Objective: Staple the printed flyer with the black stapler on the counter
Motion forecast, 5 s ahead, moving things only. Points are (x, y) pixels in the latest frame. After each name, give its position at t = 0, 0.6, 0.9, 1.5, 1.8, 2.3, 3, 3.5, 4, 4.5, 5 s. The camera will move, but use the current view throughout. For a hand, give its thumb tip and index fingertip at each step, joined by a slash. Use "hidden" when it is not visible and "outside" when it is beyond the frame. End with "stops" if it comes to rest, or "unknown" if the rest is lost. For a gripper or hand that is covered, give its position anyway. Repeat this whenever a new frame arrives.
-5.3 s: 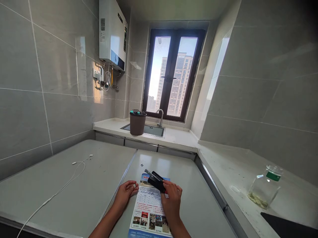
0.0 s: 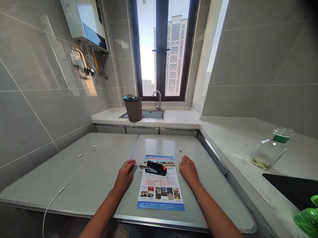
black stapler: (156, 169) (156, 168) (154, 168) (152, 170) (153, 170) (153, 169) (151, 177) (172, 157) (194, 185) (190, 189) (189, 191)
left hand: (133, 166)/(137, 164) (136, 169)/(139, 167) (138, 171)/(138, 168) (139, 173)/(138, 169) (140, 172)/(137, 168) (140, 172)/(140, 170) (144, 179)/(142, 172) (140, 170)/(142, 170) (170, 205)/(163, 179) (168, 195)/(162, 178) (170, 203)/(161, 179)
right hand: (182, 163)/(182, 159) (163, 162)/(163, 158) (157, 172)/(153, 165) (157, 172)/(152, 168) (156, 172)/(152, 168) (157, 172)/(153, 166) (149, 180)/(148, 173) (173, 158)/(174, 153) (196, 184)/(192, 175) (190, 189)/(185, 180) (188, 192)/(184, 183)

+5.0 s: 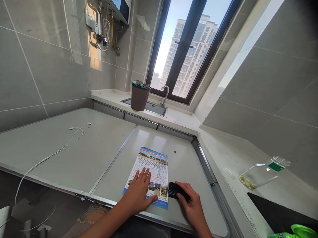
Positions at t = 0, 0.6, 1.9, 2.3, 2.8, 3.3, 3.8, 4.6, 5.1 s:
black stapler: (178, 191) (167, 185) (165, 185) (164, 185) (163, 186) (166, 186) (180, 181) (151, 167) (168, 171)
printed flyer: (150, 177) (150, 177) (150, 177) (150, 177) (150, 177) (150, 177) (150, 177) (162, 183) (180, 187)
left hand: (157, 198)/(153, 173) (157, 198)/(152, 173) (158, 198)/(152, 174) (157, 197)/(152, 174) (157, 197)/(153, 174) (157, 197)/(152, 174) (157, 196)/(152, 170) (109, 155)/(108, 147) (109, 155)/(108, 148)
right hand: (178, 192)/(175, 183) (171, 189)/(163, 179) (172, 192)/(159, 179) (172, 193)/(158, 179) (170, 195)/(157, 179) (167, 194)/(159, 177) (188, 190)/(184, 173) (158, 176)/(151, 161) (174, 177)/(168, 165)

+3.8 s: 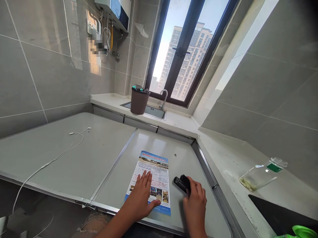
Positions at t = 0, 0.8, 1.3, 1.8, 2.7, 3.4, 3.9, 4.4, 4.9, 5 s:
black stapler: (182, 184) (153, 171) (170, 175) (179, 178) (128, 166) stops
printed flyer: (152, 180) (165, 187) (183, 191) (187, 191) (172, 185) (153, 174) stops
left hand: (159, 200)/(153, 174) (110, 160)/(109, 151) (110, 160)/(109, 152) (110, 160)/(109, 152) (113, 162)/(111, 154) (112, 163)/(110, 155) (112, 163)/(110, 155) (111, 162)/(109, 155) (109, 161)/(109, 154) (109, 161)/(109, 154)
right hand: (191, 194)/(185, 176) (160, 180)/(153, 165) (175, 180)/(169, 168) (185, 172)/(183, 169) (164, 155)/(164, 154) (134, 149)/(136, 144) unknown

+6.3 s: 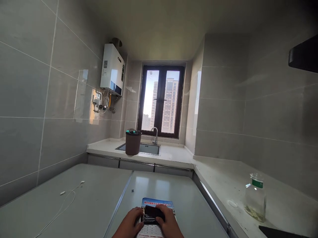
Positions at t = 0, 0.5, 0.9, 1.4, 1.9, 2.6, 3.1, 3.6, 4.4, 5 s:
black stapler: (154, 215) (154, 216) (154, 215) (155, 216) (154, 215) (154, 216) (153, 213) (149, 211) (158, 208) (155, 213)
left hand: (142, 225)/(146, 214) (143, 220)/(146, 215) (141, 221)/(144, 219) (141, 222)/(144, 219) (142, 222)/(144, 218) (140, 223)/(143, 217) (142, 214)/(143, 212) (138, 209)/(140, 204) (142, 211)/(141, 213) (145, 217)/(144, 213)
right hand: (160, 219)/(157, 206) (163, 203)/(162, 209) (163, 202)/(165, 216) (165, 205)/(167, 216) (164, 207)/(167, 215) (163, 204)/(164, 213) (158, 218)/(154, 208) (158, 215)/(149, 210) (160, 211)/(159, 204) (156, 212)/(156, 203)

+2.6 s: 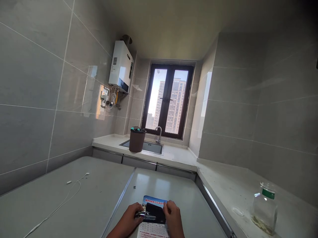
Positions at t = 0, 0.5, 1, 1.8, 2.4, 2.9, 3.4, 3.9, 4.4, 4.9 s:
black stapler: (155, 214) (154, 211) (150, 208) (158, 206) (156, 210) (159, 210) (154, 207) (159, 213) stops
left hand: (141, 219)/(144, 213) (143, 210)/(144, 209) (140, 205)/(141, 200) (143, 207)/(142, 209) (146, 214)/(146, 209) (146, 224)/(149, 212) (146, 216)/(148, 211) (146, 214)/(145, 216) (146, 212)/(145, 216) (145, 208)/(143, 214)
right hand: (164, 202)/(165, 212) (159, 216)/(155, 206) (160, 213)/(151, 207) (161, 209)/(161, 202) (158, 210)/(157, 201) (146, 225)/(142, 225) (153, 218)/(148, 217) (185, 203)/(183, 204) (185, 200)/(184, 200) (182, 208)/(182, 209)

